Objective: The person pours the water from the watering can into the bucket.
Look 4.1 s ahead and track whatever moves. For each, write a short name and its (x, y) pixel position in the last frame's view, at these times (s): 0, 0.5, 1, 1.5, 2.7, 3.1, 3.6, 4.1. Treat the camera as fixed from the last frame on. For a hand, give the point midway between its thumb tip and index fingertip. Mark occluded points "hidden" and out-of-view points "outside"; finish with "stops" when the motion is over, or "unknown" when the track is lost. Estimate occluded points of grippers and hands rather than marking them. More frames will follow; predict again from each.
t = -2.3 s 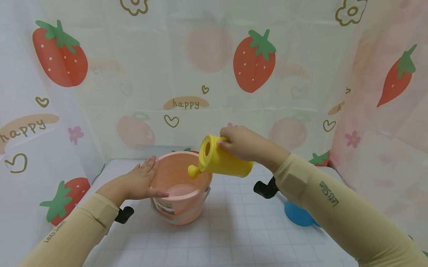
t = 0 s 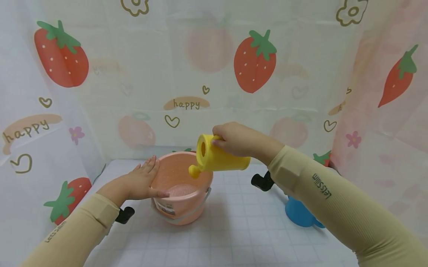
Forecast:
right hand: (213, 144) (211, 145) (210, 143) (209, 141) (207, 142) stops

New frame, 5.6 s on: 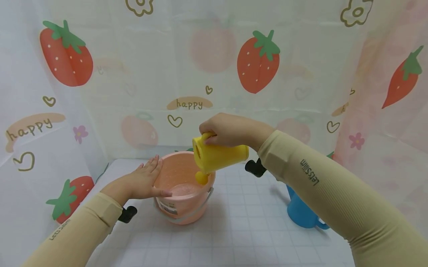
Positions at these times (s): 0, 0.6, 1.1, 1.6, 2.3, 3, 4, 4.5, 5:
yellow watering can: (219, 154) (220, 153) (219, 154) (219, 154) (216, 156) (223, 156) (234, 157) (237, 162) (238, 165)

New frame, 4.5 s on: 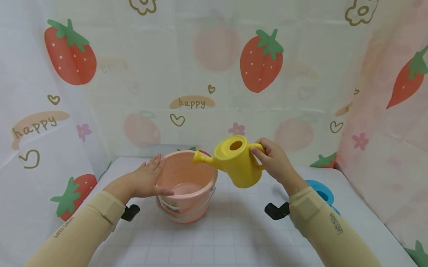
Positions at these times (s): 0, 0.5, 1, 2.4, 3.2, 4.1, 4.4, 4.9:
yellow watering can: (239, 162) (240, 164) (246, 168) (269, 182) (267, 200) (261, 204) stops
right hand: (246, 149) (251, 153) (259, 157) (282, 173) (279, 192) (275, 196) (272, 197) (272, 198)

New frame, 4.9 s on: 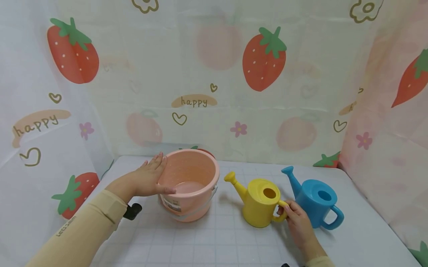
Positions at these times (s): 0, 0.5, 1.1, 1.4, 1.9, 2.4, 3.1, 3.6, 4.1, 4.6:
right hand: (274, 198) (278, 197) (292, 199) (306, 200) (333, 202) (339, 209) (331, 211) (324, 213) stops

